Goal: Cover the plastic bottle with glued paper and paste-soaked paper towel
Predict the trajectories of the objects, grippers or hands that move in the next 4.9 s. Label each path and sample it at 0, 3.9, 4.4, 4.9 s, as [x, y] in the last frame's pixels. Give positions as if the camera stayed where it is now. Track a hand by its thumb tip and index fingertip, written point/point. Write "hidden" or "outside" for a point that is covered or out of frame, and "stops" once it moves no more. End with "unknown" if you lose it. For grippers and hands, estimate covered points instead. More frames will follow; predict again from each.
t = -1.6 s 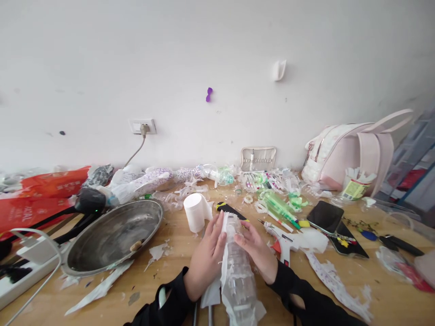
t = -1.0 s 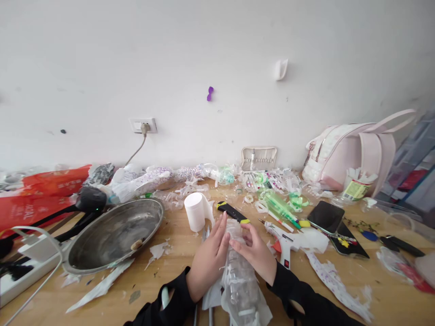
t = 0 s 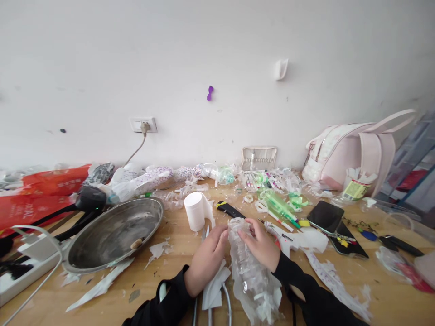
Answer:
plastic bottle covered in white paper: [251, 269] [250, 267] [239, 276] [228, 286]
left hand: [227, 232]/[233, 228] [235, 241]/[226, 223] unknown

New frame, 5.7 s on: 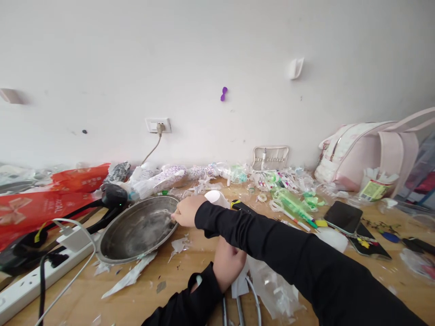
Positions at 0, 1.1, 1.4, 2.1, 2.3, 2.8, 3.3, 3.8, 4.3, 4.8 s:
plastic bottle covered in white paper: [271, 283] [271, 283] [271, 283] [271, 283] [271, 283] [283, 268] [285, 261] stops
wooden-handled paste brush: hidden [182, 200] [180, 201] [186, 203] [186, 201] [236, 187] [287, 198] [285, 203] [278, 211] [293, 206]
left hand: [243, 242]/[247, 233] [243, 237]/[243, 227] [244, 239]/[244, 229] [249, 247]/[256, 243] [254, 263]/[268, 248] [263, 280]/[282, 263] [291, 312]/[286, 269] [288, 303]/[281, 271] [281, 293]/[283, 268] [278, 288]/[288, 272]

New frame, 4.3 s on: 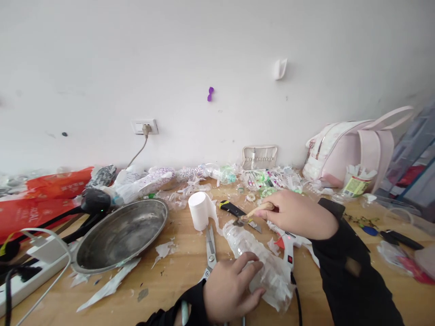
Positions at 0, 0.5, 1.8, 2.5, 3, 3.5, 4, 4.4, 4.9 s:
wooden-handled paste brush: [257, 211] [270, 206] [327, 237] [247, 224] [275, 239] [263, 234] [251, 230] [255, 232] [270, 242]
left hand: [261, 293]/[264, 268] [259, 289]/[269, 272] [255, 284]/[266, 265] [256, 289]/[266, 267] [256, 287]/[266, 269] [256, 286]/[266, 270] [255, 298]/[269, 286] [255, 296]/[268, 285] [256, 291]/[268, 279]
right hand: [259, 210]/[274, 224] [278, 206]/[284, 218] [339, 235]/[326, 233] [264, 223]/[242, 223] [289, 239]/[271, 239] unknown

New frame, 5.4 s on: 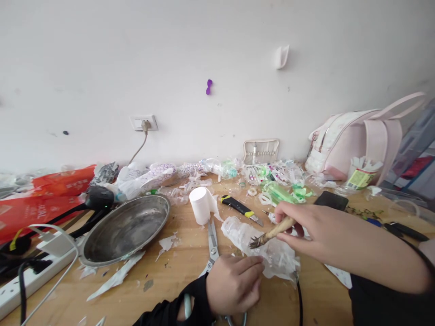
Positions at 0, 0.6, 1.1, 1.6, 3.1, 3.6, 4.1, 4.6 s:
plastic bottle covered in white paper: [260, 247] [260, 248] [261, 248] [260, 247] [267, 253] stops
wooden-handled paste brush: [273, 232] [293, 242] [291, 224] [305, 245] [299, 248] [286, 246] [269, 233] [278, 207]
left hand: [256, 281]/[269, 268] [257, 281]/[269, 269] [256, 281]/[269, 268] [257, 281]/[269, 271] [256, 281]/[268, 264] [247, 273]/[247, 277] [251, 268]/[247, 274] [253, 277]/[249, 281]
right hand: [280, 233]/[279, 225] [290, 230]/[301, 232] [292, 219]/[303, 219] [301, 227]/[312, 230] [294, 230]/[308, 235] [275, 224]/[284, 229] [262, 204]/[271, 210] [275, 187]/[287, 191]

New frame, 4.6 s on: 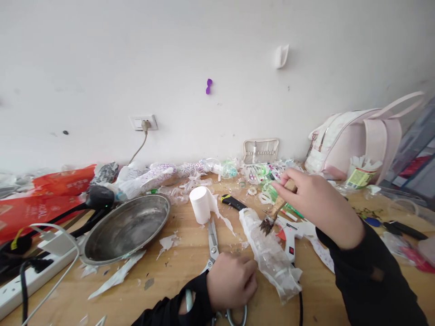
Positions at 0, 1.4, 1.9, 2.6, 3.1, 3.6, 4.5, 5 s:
left hand: [253, 275]/[250, 280] [252, 284]/[252, 286] [251, 281]/[264, 271] [252, 276]/[264, 260] [258, 285]/[276, 272] [260, 294]/[280, 282] [244, 263]/[242, 269] [247, 263]/[257, 252]
right hand: [275, 186]/[287, 190] [271, 190]/[280, 193] stops

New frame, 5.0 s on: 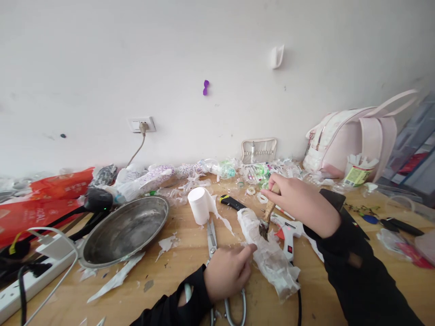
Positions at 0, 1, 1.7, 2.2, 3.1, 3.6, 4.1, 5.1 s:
wooden-handled paste brush: [269, 210] [268, 210] [252, 226] [269, 219] [257, 213] [271, 202] [271, 204] [251, 207]
left hand: [246, 263]/[255, 251] [246, 260]/[255, 252] [260, 270]/[237, 269] [257, 263]/[238, 268] [254, 273]/[260, 252] [253, 273]/[259, 250] [253, 274]/[259, 251] [253, 277]/[262, 250]
right hand: [265, 191]/[274, 193] [264, 190]/[273, 193] [248, 204]/[256, 207] [268, 196]/[275, 202] [253, 194]/[262, 198] [270, 185]/[279, 189] [269, 185]/[276, 190] [251, 187]/[256, 192]

